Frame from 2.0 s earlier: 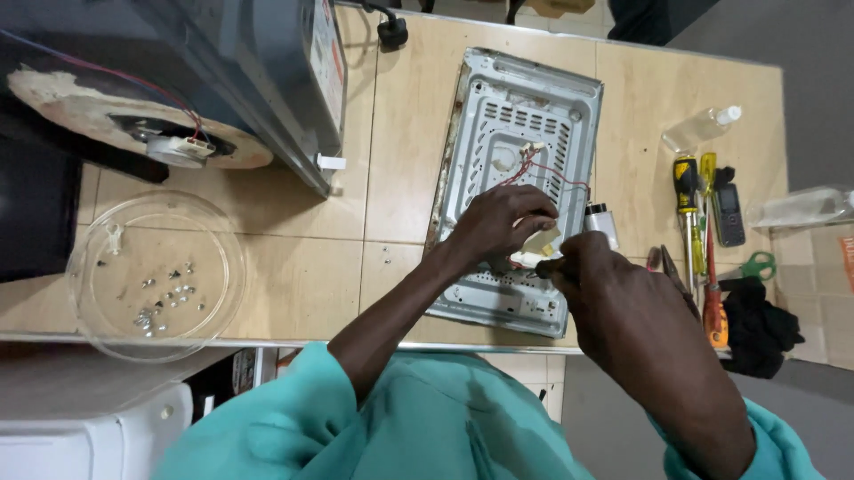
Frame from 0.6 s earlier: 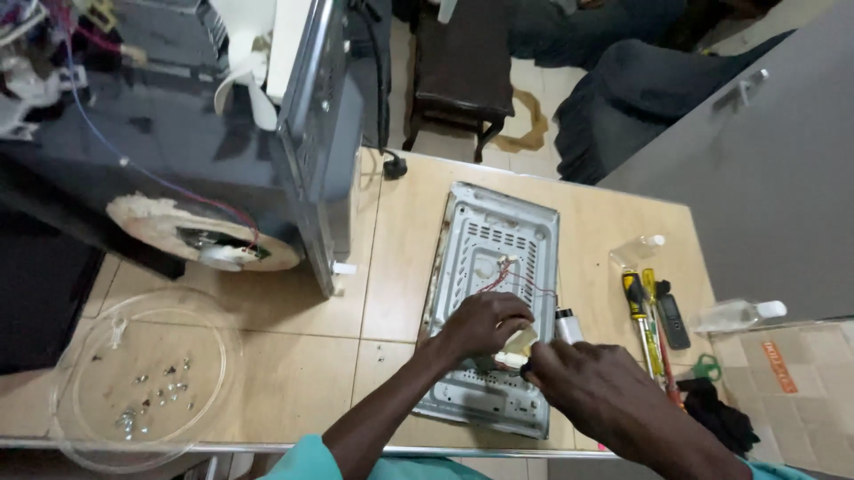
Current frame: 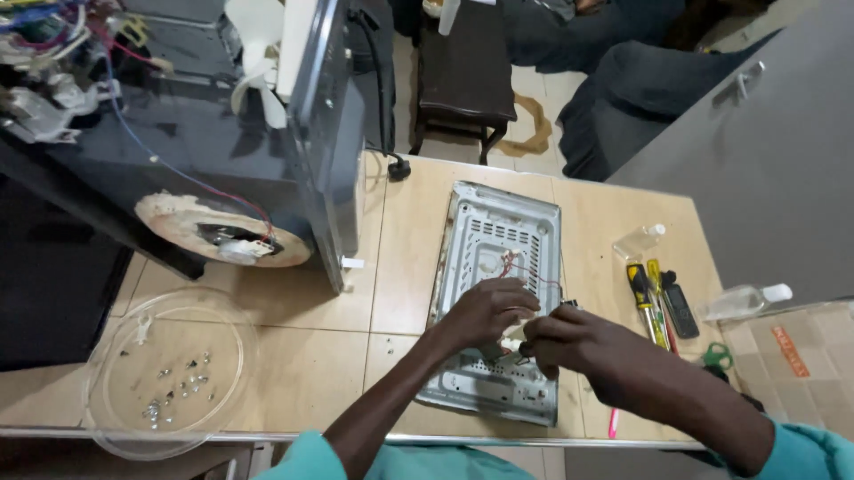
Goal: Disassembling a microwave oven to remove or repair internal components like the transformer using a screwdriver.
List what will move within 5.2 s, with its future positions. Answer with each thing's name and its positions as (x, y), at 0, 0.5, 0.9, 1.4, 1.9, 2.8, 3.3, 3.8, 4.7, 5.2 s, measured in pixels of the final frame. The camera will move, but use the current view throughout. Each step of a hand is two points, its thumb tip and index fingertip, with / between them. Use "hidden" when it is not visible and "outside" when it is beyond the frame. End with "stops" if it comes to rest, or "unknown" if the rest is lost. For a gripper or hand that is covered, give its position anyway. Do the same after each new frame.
black and yellow handled screwdriver: (526, 349) (534, 333) (549, 341) (555, 342) (557, 338) (560, 346) (558, 340) (558, 339) (555, 342) (557, 349)
left hand: (524, 312)/(536, 312) (536, 355)/(541, 342) (548, 368)/(545, 336) (556, 358)/(538, 332) (549, 349)/(550, 328) (533, 356)/(545, 322) (543, 353)/(554, 334) (526, 349)/(560, 327) (554, 358)/(563, 343) (542, 364)/(563, 341)
right hand: (602, 368)/(559, 376) (615, 350)/(572, 358) (561, 339)/(567, 330) (552, 350)/(567, 326) (558, 352)/(563, 326) (579, 357)/(564, 335) (565, 353)/(567, 333) (582, 349)/(579, 328) (556, 361)/(571, 312) (585, 353)/(564, 318)

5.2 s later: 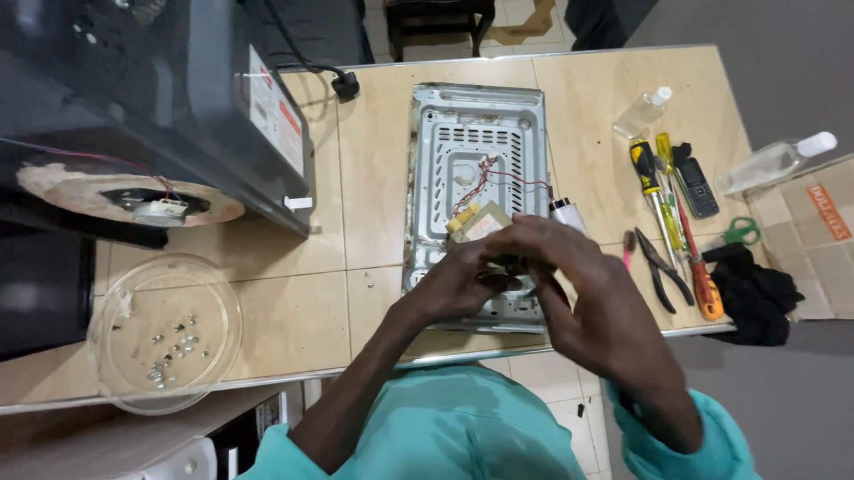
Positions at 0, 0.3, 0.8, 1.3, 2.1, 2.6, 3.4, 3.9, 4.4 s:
black and yellow handled screwdriver: (514, 265) (530, 256) (522, 274) (505, 262) (512, 262) (506, 258) (517, 247) (509, 247) (481, 259)
left hand: (511, 282)/(531, 253) (510, 274)/(524, 251) (504, 289)/(528, 242) (505, 284)/(529, 249) (512, 285)/(531, 251) (494, 269)/(512, 265) (500, 267)/(517, 268) (506, 283)/(519, 266) (476, 247)/(497, 227)
right hand: (532, 269)/(500, 233) (510, 266)/(530, 223) (562, 281)/(519, 232) (520, 269)/(526, 232) (485, 277)/(512, 238) (526, 264)/(520, 259) (495, 262)/(507, 245) (492, 252)/(527, 235) (488, 277)/(507, 266)

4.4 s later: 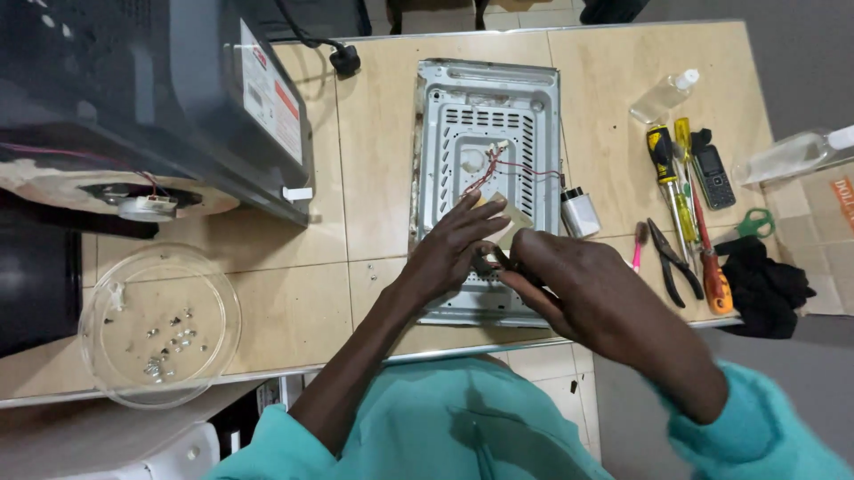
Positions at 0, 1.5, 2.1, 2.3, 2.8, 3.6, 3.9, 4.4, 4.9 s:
black and yellow handled screwdriver: (496, 263) (512, 271) (545, 265) (537, 268) (512, 266) (507, 261) (503, 267) (518, 268) (521, 272)
left hand: (485, 241)/(507, 221) (484, 248)/(506, 225) (514, 270)/(537, 258) (508, 266)/(530, 245) (494, 246)/(510, 239) (500, 199)/(516, 208) (495, 197)/(512, 209) (499, 200)/(513, 213) (500, 201)/(514, 213)
right hand: (504, 283)/(524, 271) (599, 279)/(535, 292) (535, 289)/(578, 256) (534, 279)/(570, 263) (611, 276)/(527, 273) (508, 264)/(539, 254) (549, 272)/(544, 291) (533, 275)/(566, 248) (610, 291)/(541, 288)

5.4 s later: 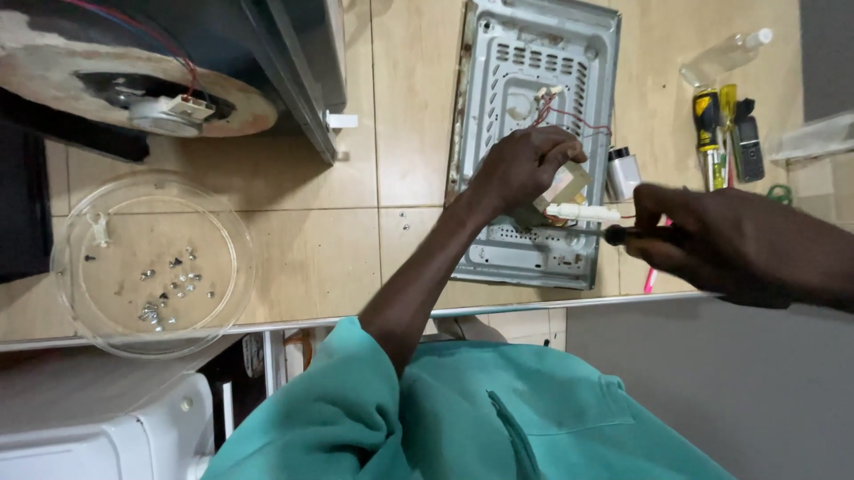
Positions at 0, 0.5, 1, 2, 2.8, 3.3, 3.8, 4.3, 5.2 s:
black and yellow handled screwdriver: (615, 235) (601, 237) (549, 303) (731, 293) (641, 218) (639, 212) (640, 217) (627, 227) (632, 225)
left hand: (575, 145)/(583, 162) (569, 143)/(578, 158) (550, 162)/(579, 153) (518, 225)/(524, 232) (525, 234)/(539, 228) (527, 235)/(541, 226) stops
right hand: (639, 249)/(648, 241) (627, 269)/(608, 213) (528, 314)/(530, 317) (780, 293)/(832, 260) (652, 231)/(686, 191) (656, 224)/(684, 185) (658, 237)/(671, 195) (645, 249)/(650, 207) (661, 245)/(660, 224)

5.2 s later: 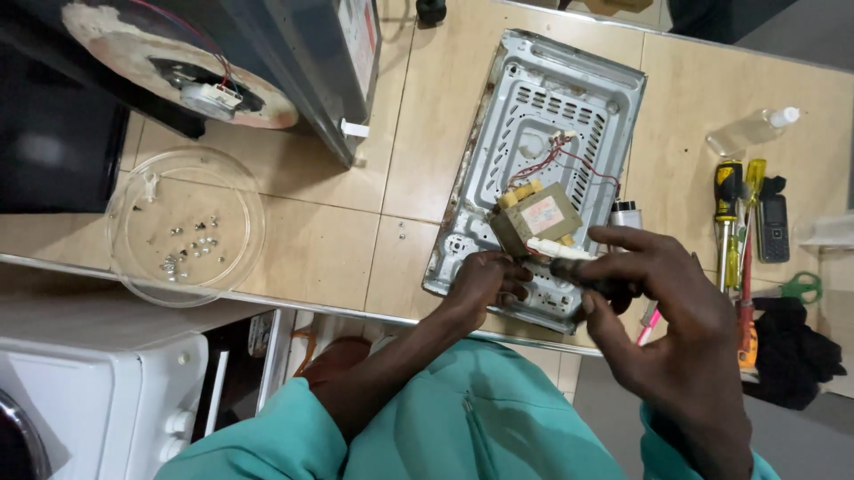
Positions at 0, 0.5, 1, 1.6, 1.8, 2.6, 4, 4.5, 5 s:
black and yellow handled screwdriver: (566, 269) (575, 280) (580, 283) (580, 305) (577, 308) (492, 315) (379, 237) (368, 215) (356, 227)
left hand: (511, 269)/(529, 261) (522, 266)/(532, 272) (523, 265)/(529, 274) (530, 269)/(535, 270) (531, 268)/(537, 272) (427, 253)/(429, 255) (377, 256)/(367, 274) (369, 240)/(354, 227) (399, 246)/(380, 212)
right hand: (589, 292)/(590, 273) (577, 297)/(606, 282) (603, 323)/(600, 306) (608, 344)/(601, 317) (604, 351)/(601, 330) (528, 360)/(535, 353) (404, 323)/(395, 311) (447, 319)/(434, 304) (506, 364)/(498, 349)

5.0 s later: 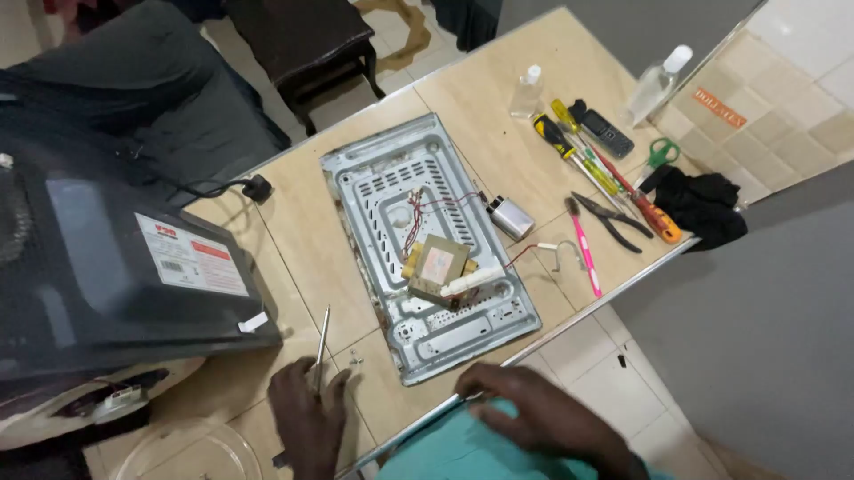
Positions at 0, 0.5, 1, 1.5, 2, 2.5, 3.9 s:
microwave transformer with wires: (436, 268) (443, 266) (447, 258) (446, 275) (443, 307) (433, 311) (422, 321)
left hand: (350, 371)/(315, 358) (476, 316)/(404, 264) (467, 295)/(407, 258) (464, 308)/(414, 262) (439, 340)/(415, 278) (415, 347)/(396, 279) (442, 377)/(403, 331)
right hand: (473, 406)/(462, 397) (538, 251)/(534, 233) (486, 259)/(464, 231) (480, 294)/(471, 261) (476, 335)/(475, 298) (469, 340)/(468, 296) (440, 366)/(395, 308)

